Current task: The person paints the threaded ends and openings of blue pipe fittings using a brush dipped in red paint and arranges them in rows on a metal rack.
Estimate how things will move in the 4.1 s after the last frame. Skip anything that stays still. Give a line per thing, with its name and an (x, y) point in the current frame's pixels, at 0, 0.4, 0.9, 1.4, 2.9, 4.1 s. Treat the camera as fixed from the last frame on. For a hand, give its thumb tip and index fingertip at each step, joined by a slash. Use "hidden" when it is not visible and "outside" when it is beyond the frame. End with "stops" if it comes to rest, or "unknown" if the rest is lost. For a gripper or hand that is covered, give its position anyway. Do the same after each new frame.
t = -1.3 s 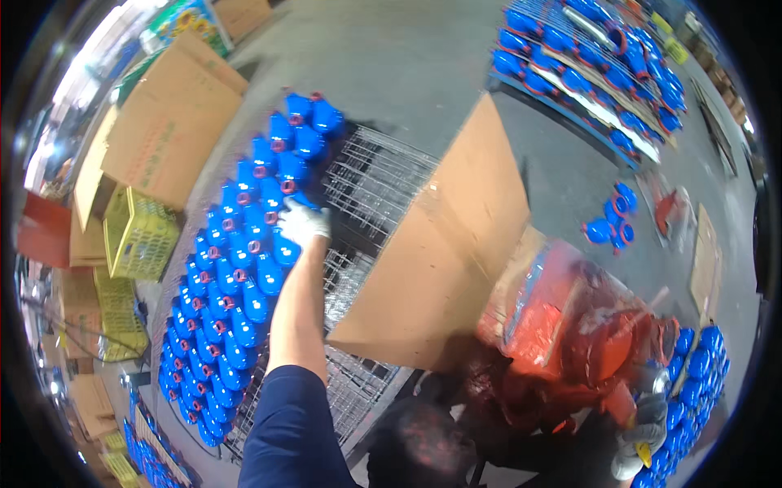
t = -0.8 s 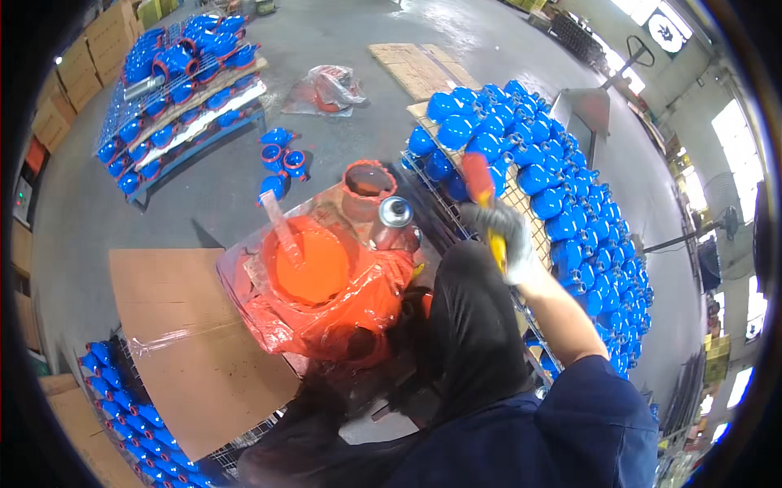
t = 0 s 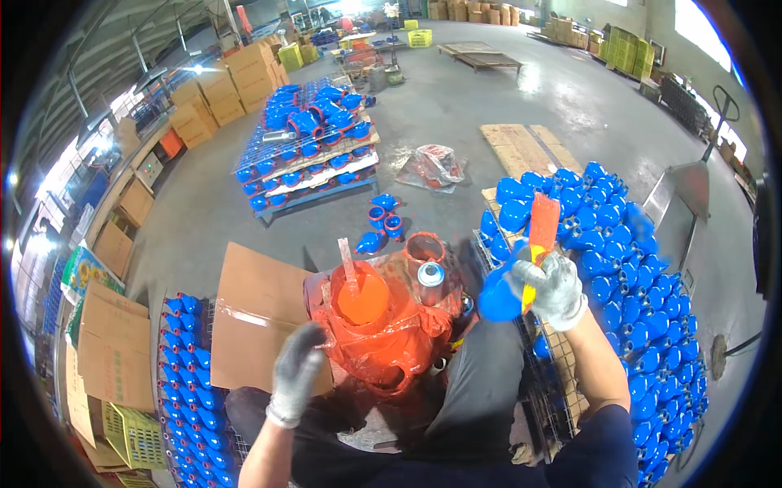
yellow-handled paint brush: (538, 250) (409, 355) (429, 351) (379, 377) (391, 316) (389, 334)
blue pipe fitting: (502, 293) (395, 424) (339, 408) (367, 431) (266, 384) (371, 425)
left hand: (315, 354)/(307, 326) (354, 420)/(427, 385) (364, 421)/(340, 389) (380, 443)/(360, 406) (247, 363)/(282, 344) (363, 425)/(369, 424)
right hand: (518, 278)/(523, 273) (386, 383)/(379, 349) (426, 356)/(424, 333) (360, 391)/(369, 384) (393, 324)/(384, 318) (379, 356)/(369, 338)

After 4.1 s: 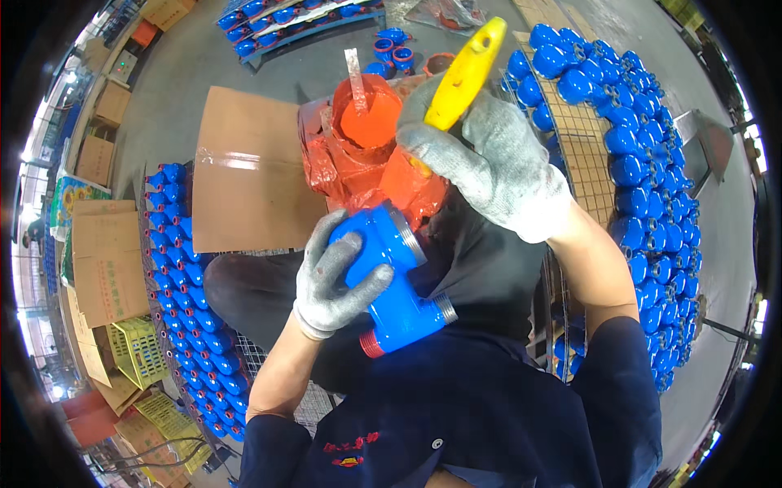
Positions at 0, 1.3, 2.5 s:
yellow-handled paint brush: (437, 122) (431, 187) (391, 162)
blue pipe fitting: (389, 274) (319, 230) (357, 247)
left hand: (376, 276)/(390, 273) (285, 221)/(346, 206) (382, 271)/(353, 240)
right hand: (418, 155)/(405, 127) (432, 216)/(424, 198) (370, 204)/(367, 187)

